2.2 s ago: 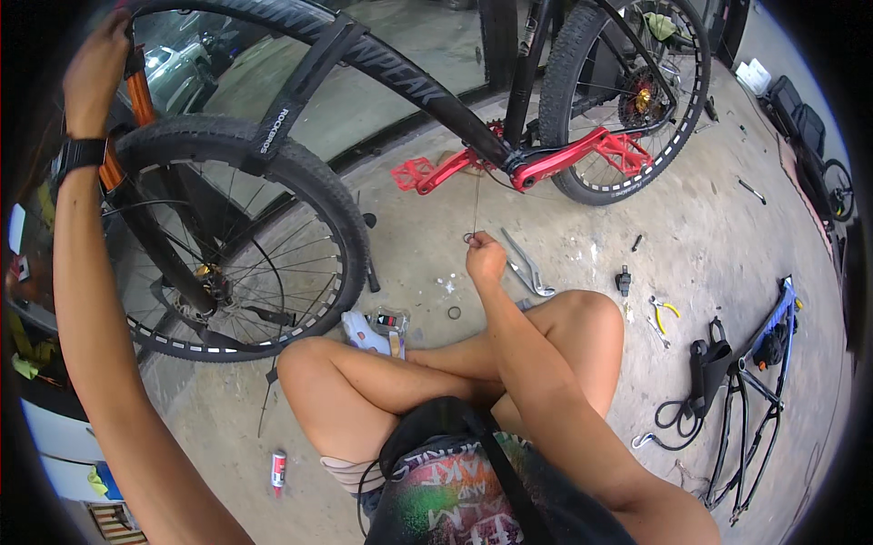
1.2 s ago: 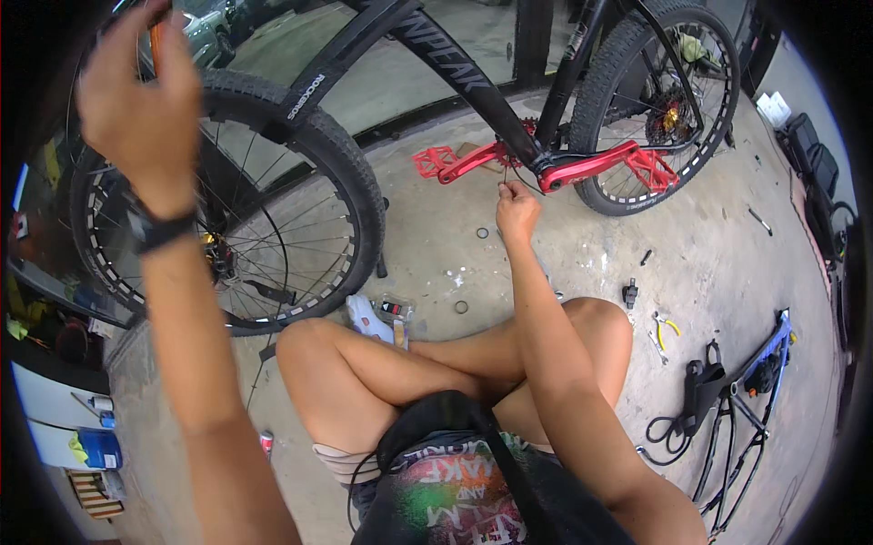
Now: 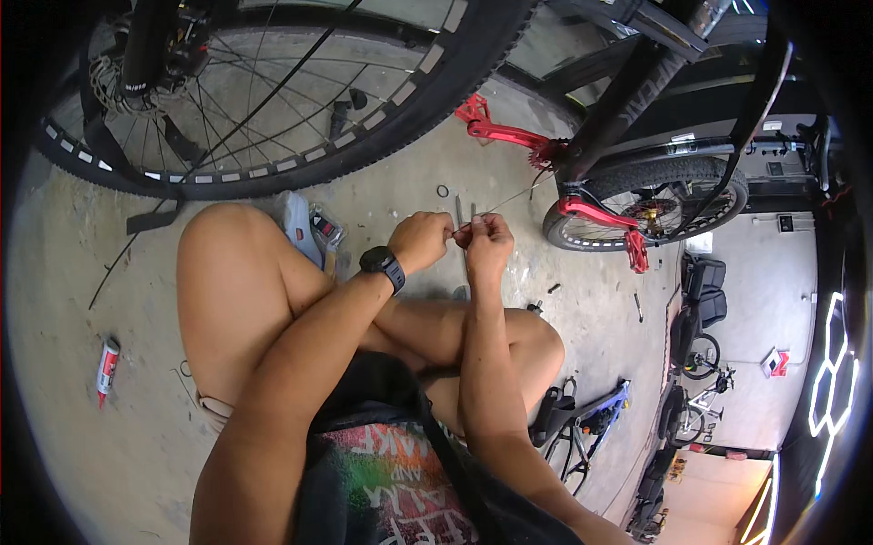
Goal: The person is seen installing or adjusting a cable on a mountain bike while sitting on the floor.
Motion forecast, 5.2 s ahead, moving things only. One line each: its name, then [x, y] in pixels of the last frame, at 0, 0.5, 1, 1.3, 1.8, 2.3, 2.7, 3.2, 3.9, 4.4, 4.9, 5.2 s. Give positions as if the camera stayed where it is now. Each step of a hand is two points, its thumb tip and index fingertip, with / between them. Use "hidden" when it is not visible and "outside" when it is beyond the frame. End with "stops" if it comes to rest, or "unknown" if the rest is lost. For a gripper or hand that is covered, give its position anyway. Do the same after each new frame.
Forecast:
thin metal bike cable: [502, 203] [491, 208] [490, 210] [488, 205] [483, 200] [488, 205] [529, 180] [528, 200] [523, 197] [526, 191] [526, 175] [527, 179]
left hand: [444, 232]/[446, 232] [445, 229]/[448, 227] [455, 227]/[450, 227] [453, 220]/[446, 219] [438, 216]/[440, 216] [451, 218]/[454, 217] [513, 194]/[521, 186] [514, 219]/[513, 218] [506, 207]/[505, 206] [511, 203]/[508, 207] [507, 193]/[498, 200] [499, 203]/[501, 207]
right hand: [476, 216]/[472, 222] [482, 212]/[476, 213] [485, 212]/[481, 213] [480, 209]/[476, 210] [512, 187]/[511, 181] [521, 192]/[520, 184] [541, 175]/[540, 167] [538, 196]/[533, 189] [540, 183]/[545, 174] [540, 182]/[542, 175] [533, 173]/[530, 165] [532, 175]/[531, 164]

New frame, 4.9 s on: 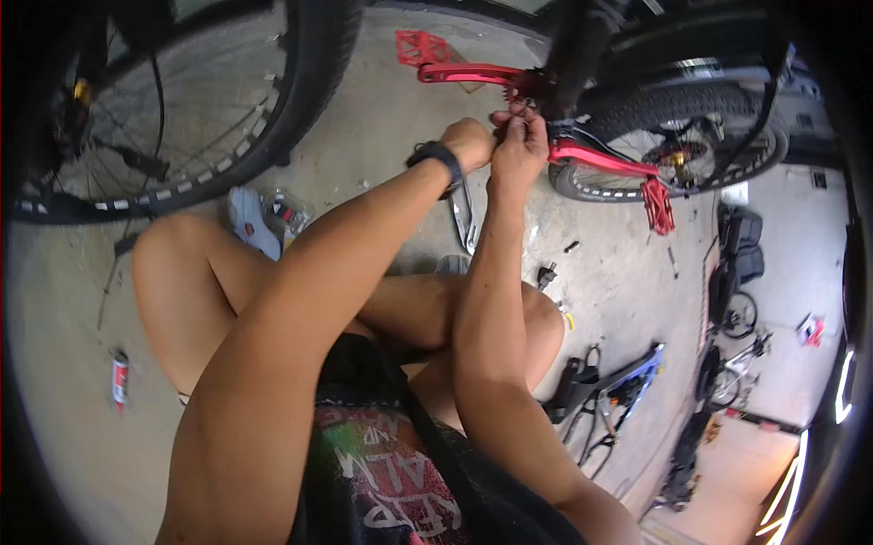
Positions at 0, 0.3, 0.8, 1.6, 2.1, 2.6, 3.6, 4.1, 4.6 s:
thin metal bike cable: [510, 123] [512, 127] [503, 117] [484, 131] [491, 123] [482, 134] [481, 132] [495, 135] [493, 134]
left hand: [492, 146]/[484, 155] [481, 160]/[485, 163] [488, 146]/[492, 142] [452, 147]/[463, 142] [485, 162]/[481, 148] [466, 155]/[474, 153] [453, 140]/[467, 143] [471, 132]/[491, 138] [468, 131]/[488, 140]
right hand: [517, 119]/[511, 109] [515, 121]/[513, 109] [510, 118]/[502, 113] [497, 119]/[492, 111] [491, 122]/[492, 116] [490, 123]/[492, 118] [490, 117]/[490, 116] [501, 119]/[502, 116] [503, 121]/[503, 117]

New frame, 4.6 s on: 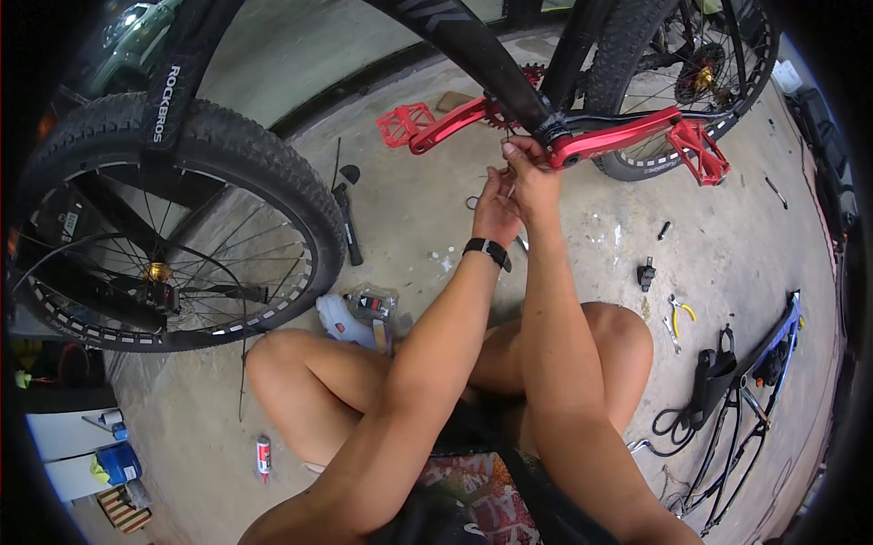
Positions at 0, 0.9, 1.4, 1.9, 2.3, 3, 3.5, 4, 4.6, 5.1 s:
thin metal bike cable: [509, 161] [506, 157] [500, 174] [478, 176] [478, 182] [467, 197] [464, 190] [475, 170] [504, 154] [509, 148]
left hand: [489, 169]/[511, 167] [518, 157]/[540, 165] [496, 194]/[500, 193] [453, 218]/[458, 213] [448, 230]/[456, 220] [421, 227]/[430, 219] [430, 228]/[440, 222] [448, 215]/[452, 207] [512, 166]/[515, 163] [504, 173]/[505, 172]
right hand: [504, 147]/[504, 142] [506, 151]/[508, 147] [500, 154]/[501, 155] [478, 183]/[479, 182] [477, 185]/[477, 185] [479, 183]/[474, 188] [480, 166]/[472, 168] [489, 139]/[479, 140] [509, 143]/[504, 129] [512, 148]/[509, 138]

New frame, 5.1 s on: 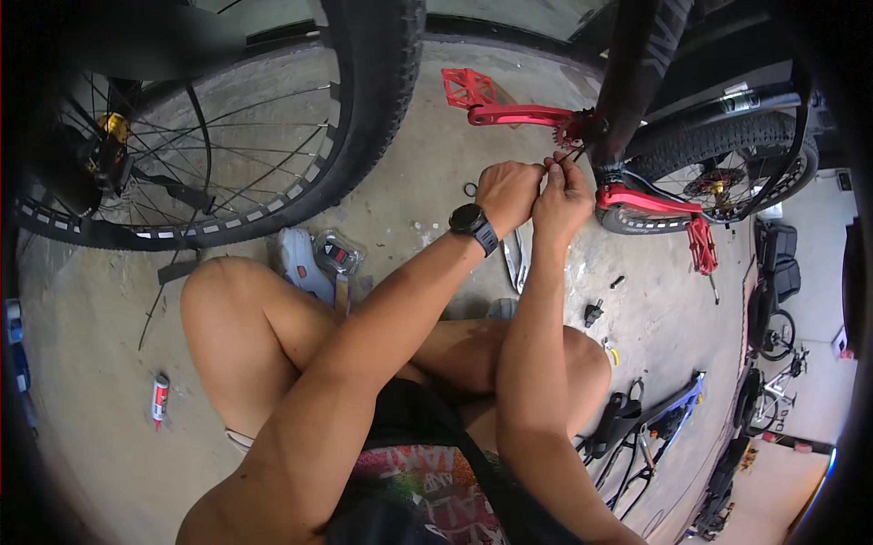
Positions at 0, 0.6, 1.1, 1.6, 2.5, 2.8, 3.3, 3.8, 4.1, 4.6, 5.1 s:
thin metal bike cable: [552, 165] [559, 173] [554, 167] [562, 164] [545, 186] [534, 169] [514, 139] [512, 150] [501, 138] [510, 149] [513, 153]
left hand: [538, 184]/[536, 182] [538, 185]/[540, 176] [524, 186]/[538, 178] [550, 175]/[546, 173] [524, 209]/[520, 208] [494, 187]/[498, 182] [470, 146]/[468, 138] [463, 161]/[468, 168] [442, 142]/[445, 153] [459, 154]/[467, 156] [465, 156]/[468, 156]
right hand: [557, 166]/[556, 156] [564, 167]/[562, 160] [562, 159]/[560, 153] [569, 159]/[564, 155] [581, 161]/[572, 159] [581, 155]/[572, 148] [580, 149]/[570, 148] [581, 150]/[572, 152] [584, 149]/[570, 148] [585, 147]/[572, 150] [592, 155]/[573, 156]

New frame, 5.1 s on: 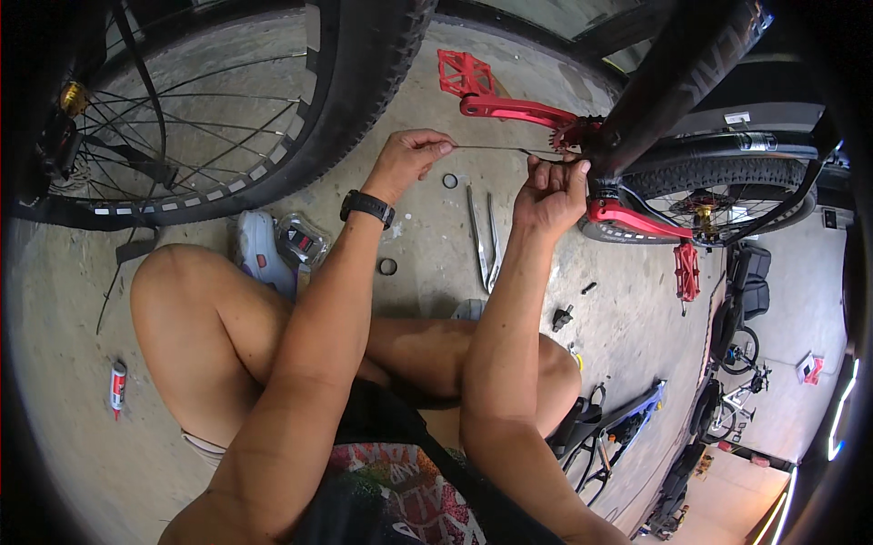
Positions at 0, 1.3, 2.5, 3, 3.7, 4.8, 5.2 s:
thin metal bike cable: [505, 149] [531, 167] [553, 185] [555, 189] [536, 179] [525, 183] [523, 173]
left hand: [452, 146]/[455, 146] [494, 169]/[502, 174] [533, 205]/[536, 191] [523, 200]/[538, 196] [480, 191]/[489, 195] [469, 198]/[471, 195] [472, 188]/[476, 183]
right hand: [592, 164]/[571, 162] [572, 164]/[572, 161] [574, 168]/[571, 159] [576, 168]/[573, 161] [526, 178]/[520, 178] [522, 182]/[520, 179] [529, 172]/[526, 168]

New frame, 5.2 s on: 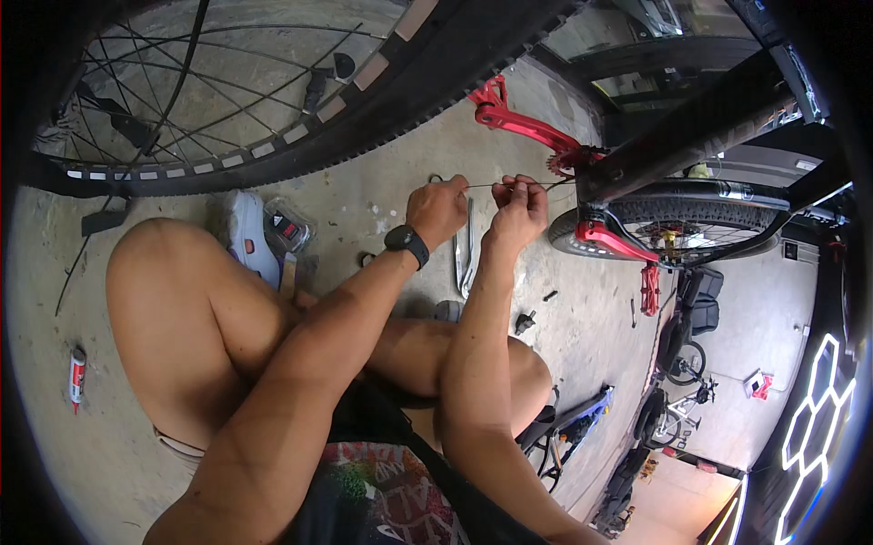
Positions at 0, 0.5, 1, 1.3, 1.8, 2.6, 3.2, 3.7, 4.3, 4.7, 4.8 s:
thin metal bike cable: [513, 184] [513, 180] [528, 189] [536, 199] [536, 196] [538, 222] [555, 201] [538, 164] [518, 154] [508, 168] [510, 171]
left hand: [460, 192]/[464, 187] [459, 188]/[465, 182] [490, 204]/[491, 199] [495, 216]/[496, 211] [494, 211]/[501, 207] [498, 252]/[501, 246] [514, 232]/[537, 206] [485, 165]/[507, 158] [453, 148]/[468, 146] [459, 168]/[470, 168] [462, 175]/[472, 175]
right hand: [520, 183]/[517, 180] [525, 179]/[522, 172] [564, 182]/[561, 175] [566, 188]/[559, 182] [565, 188]/[562, 181] [559, 208]/[553, 200] [574, 200]/[565, 193] [568, 186]/[573, 172] [552, 172]/[554, 161] [548, 167]/[545, 164] [548, 167]/[546, 165]

